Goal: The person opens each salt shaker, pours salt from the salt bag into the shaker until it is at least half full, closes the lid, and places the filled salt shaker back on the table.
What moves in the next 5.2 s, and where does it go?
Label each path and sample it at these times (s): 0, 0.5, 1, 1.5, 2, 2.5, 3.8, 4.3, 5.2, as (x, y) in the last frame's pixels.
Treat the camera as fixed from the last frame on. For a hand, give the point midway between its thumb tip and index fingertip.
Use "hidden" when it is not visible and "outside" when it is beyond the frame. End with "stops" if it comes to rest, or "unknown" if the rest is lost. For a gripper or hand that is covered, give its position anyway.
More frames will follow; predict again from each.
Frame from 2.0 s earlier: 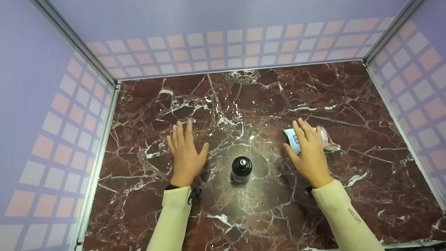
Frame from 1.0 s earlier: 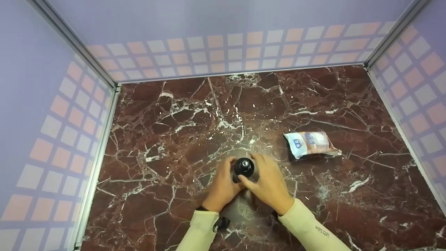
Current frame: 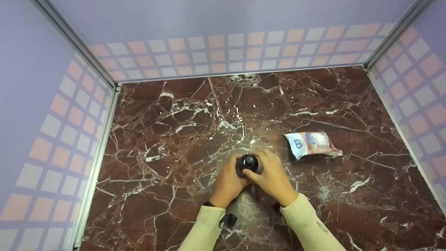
black salt shaker lid: (249, 163) (250, 163) (251, 161) (252, 157) (253, 154) stops
glass salt shaker jar: (244, 169) (245, 169) (246, 167) (247, 163) (248, 159) stops
left hand: (244, 165) (247, 164) (248, 161) (248, 158) (249, 154) stops
right hand: (245, 160) (247, 157) (248, 153) (250, 151) (250, 148) (251, 144) stops

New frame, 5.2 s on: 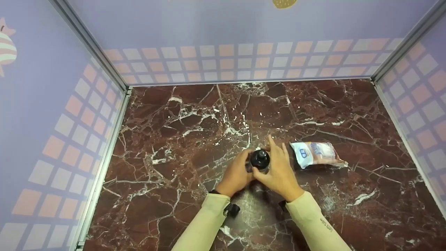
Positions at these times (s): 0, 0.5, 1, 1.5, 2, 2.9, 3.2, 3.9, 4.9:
black salt shaker lid: (260, 159) (260, 159) (260, 158) (260, 159) (260, 159) (272, 160) (295, 172) (338, 186) (332, 184)
right hand: (260, 149) (259, 148) (261, 150) (260, 149) (261, 148) (271, 154) (292, 169) (334, 183) (328, 181)

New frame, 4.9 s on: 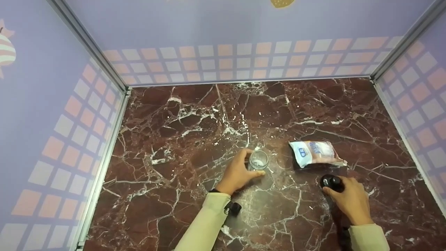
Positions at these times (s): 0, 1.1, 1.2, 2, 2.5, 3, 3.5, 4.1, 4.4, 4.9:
right hand: (327, 180) (327, 179) (331, 179) (326, 159) (326, 159) (324, 158) (324, 158) (322, 148) (322, 143) (321, 141)

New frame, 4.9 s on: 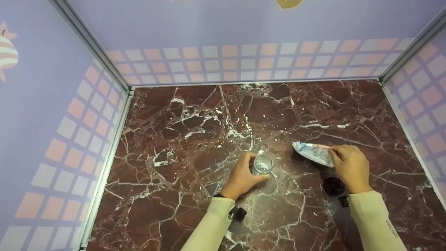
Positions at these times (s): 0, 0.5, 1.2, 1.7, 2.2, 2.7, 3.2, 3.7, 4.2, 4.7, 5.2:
plastic salt bag: (316, 153) (315, 154) (311, 154) (310, 155) (307, 156) (303, 157) (299, 164) (298, 169) stops
right hand: (326, 146) (325, 145) (322, 146) (321, 147) (321, 149) (314, 150) (307, 155) (309, 160) (312, 164) (315, 158) (314, 157)

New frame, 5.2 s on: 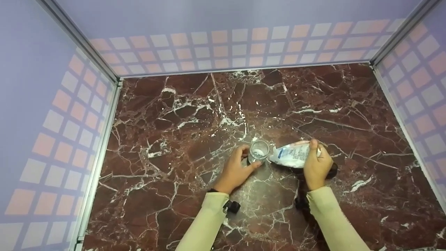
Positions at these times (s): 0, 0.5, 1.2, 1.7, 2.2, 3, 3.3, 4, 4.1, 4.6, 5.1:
plastic salt bag: (294, 155) (293, 159) (291, 156) (296, 149) (298, 149) (295, 144) (294, 144) (293, 142) (293, 142) (289, 140) (287, 141)
right hand: (307, 141) (302, 155) (297, 155) (306, 140) (311, 137) (308, 135) (306, 136) (304, 134) (303, 133) (301, 133) (299, 133)

